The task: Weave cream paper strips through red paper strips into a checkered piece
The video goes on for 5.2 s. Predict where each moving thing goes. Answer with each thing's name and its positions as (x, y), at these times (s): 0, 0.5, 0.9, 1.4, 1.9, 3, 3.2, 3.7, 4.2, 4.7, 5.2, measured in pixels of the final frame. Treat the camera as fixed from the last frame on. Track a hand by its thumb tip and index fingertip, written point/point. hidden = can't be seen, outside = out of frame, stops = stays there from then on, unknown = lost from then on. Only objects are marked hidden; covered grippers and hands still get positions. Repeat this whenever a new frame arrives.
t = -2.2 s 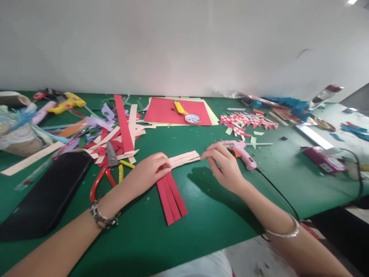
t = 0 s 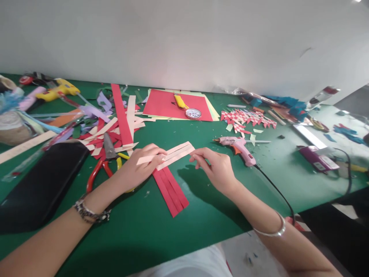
left hand: (164, 155)/(166, 158) (163, 154)/(163, 159) (158, 147)/(162, 160) (156, 145)/(160, 159) (155, 146)/(159, 159) (156, 146)/(160, 161) (155, 146)/(159, 160) (154, 144)/(160, 159) (154, 144)/(159, 160) (154, 143)/(160, 159) (158, 145)/(161, 155)
right hand: (195, 156)/(192, 161) (190, 164)/(187, 172) (190, 166)/(193, 170) (187, 163)/(186, 166) (194, 156)/(195, 165) (182, 184)/(172, 191) (181, 183)/(173, 189) (177, 193)/(168, 188) (180, 198)/(167, 184) (176, 199)/(166, 185) (177, 206)/(167, 188)

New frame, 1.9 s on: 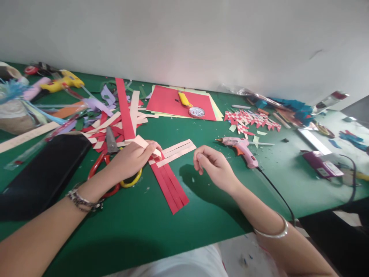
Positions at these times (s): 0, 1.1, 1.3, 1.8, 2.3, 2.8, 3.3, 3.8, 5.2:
left hand: (157, 142)/(161, 156) (158, 142)/(161, 158) (156, 142)/(160, 157) (156, 140)/(161, 156) (156, 140)/(161, 157) (156, 139)/(161, 156) (160, 141)/(162, 152) (160, 148)/(166, 140) (160, 157)/(159, 156)
right hand: (196, 154)/(196, 163) (182, 182)/(172, 188) (182, 181)/(173, 186) (177, 191)/(168, 185) (180, 196)/(167, 181) (176, 196)/(167, 182) (176, 203)/(167, 185) (165, 179)/(159, 154) (176, 165)/(170, 159)

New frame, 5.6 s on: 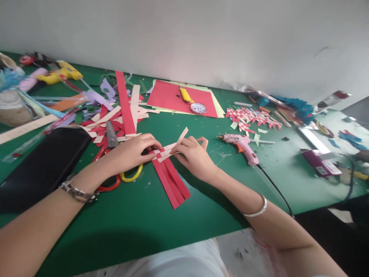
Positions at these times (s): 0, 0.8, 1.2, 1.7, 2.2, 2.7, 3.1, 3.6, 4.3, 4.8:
red and cream woven paper strip piece: (168, 165) (167, 165) (164, 165) (159, 162) (160, 163) (164, 163) (168, 160) (165, 163) (166, 167) hidden
pink hot glue gun: (243, 144) (243, 144) (243, 144) (243, 144) (243, 144) (243, 144) (243, 144) (243, 144) (241, 143) (240, 136)
left hand: (161, 153)/(160, 151) (167, 166)/(172, 152) (166, 162)/(171, 154) (167, 160)/(170, 153) (168, 163)/(165, 158) (165, 165)/(163, 164) (156, 158)/(163, 157) (169, 153)/(165, 150) (162, 143)/(161, 158) unknown
right hand: (176, 152)/(172, 155) (183, 145)/(183, 153) (187, 145)/(182, 153) (186, 148)/(182, 156) (184, 149)/(180, 156) (182, 150)/(179, 156) (175, 164)/(170, 149) (171, 174)/(161, 152) (243, 156)/(253, 161) (240, 151)/(242, 143)

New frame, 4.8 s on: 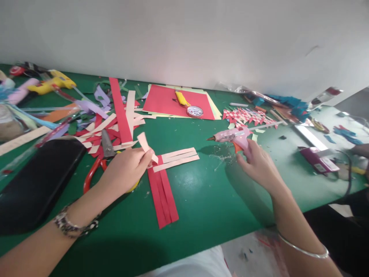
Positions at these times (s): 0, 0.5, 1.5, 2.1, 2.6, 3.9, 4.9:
pink hot glue gun: (238, 138) (191, 148) (204, 143) (221, 142) (240, 143) stops
right hand: (238, 153)/(240, 145) (194, 162)/(201, 151) (213, 155)/(213, 149) (228, 154)/(228, 150) (240, 146)/(245, 149) (193, 150)/(188, 150) (206, 142)/(197, 142)

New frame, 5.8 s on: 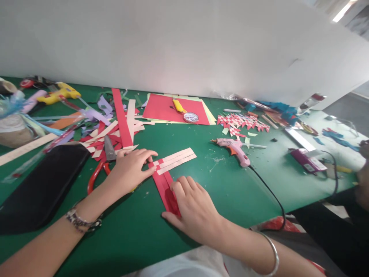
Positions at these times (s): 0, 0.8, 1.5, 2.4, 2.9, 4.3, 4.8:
red and cream woven paper strip piece: (166, 176) (169, 181) (169, 180) (173, 178) (175, 177) (177, 171) (175, 173)
left hand: (155, 165)/(156, 158) (158, 186)/(159, 181) (161, 187)/(165, 178) (163, 186)/(172, 172) (176, 180)/(177, 173) (184, 177)/(179, 177) (172, 185)/(177, 175)
right hand: (163, 217)/(173, 196) (187, 184)/(187, 184) (185, 188)/(186, 186) (197, 178)/(198, 176) (200, 171)/(195, 173) (199, 179)/(194, 171) (194, 172)/(191, 174)

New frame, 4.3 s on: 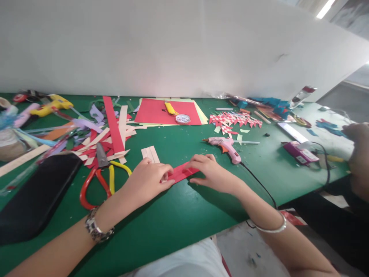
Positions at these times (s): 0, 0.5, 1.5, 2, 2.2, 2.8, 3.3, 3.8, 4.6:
red and cream woven paper strip piece: (169, 173) (167, 175) (166, 175) (166, 174) (165, 174) (165, 173) (166, 174) (163, 175) (162, 176)
pink hot glue gun: (227, 145) (227, 145) (227, 145) (227, 145) (227, 145) (227, 145) (227, 145) (225, 144) (204, 156)
left hand: (175, 179)/(171, 179) (164, 187)/(170, 177) (175, 195)/(179, 180) (177, 195)/(179, 180) (174, 197)/(180, 180) (185, 200)/(183, 174) (169, 178)/(163, 166) (150, 175)/(152, 187) (143, 178)/(144, 191)
right hand: (190, 180)/(185, 172) (186, 173)/(183, 175) (190, 166)/(191, 170) (191, 162)/(191, 167) (190, 164)/(191, 167) (189, 163)/(191, 166) (176, 155)/(177, 160) (228, 149)/(230, 150) (203, 174)/(211, 159)

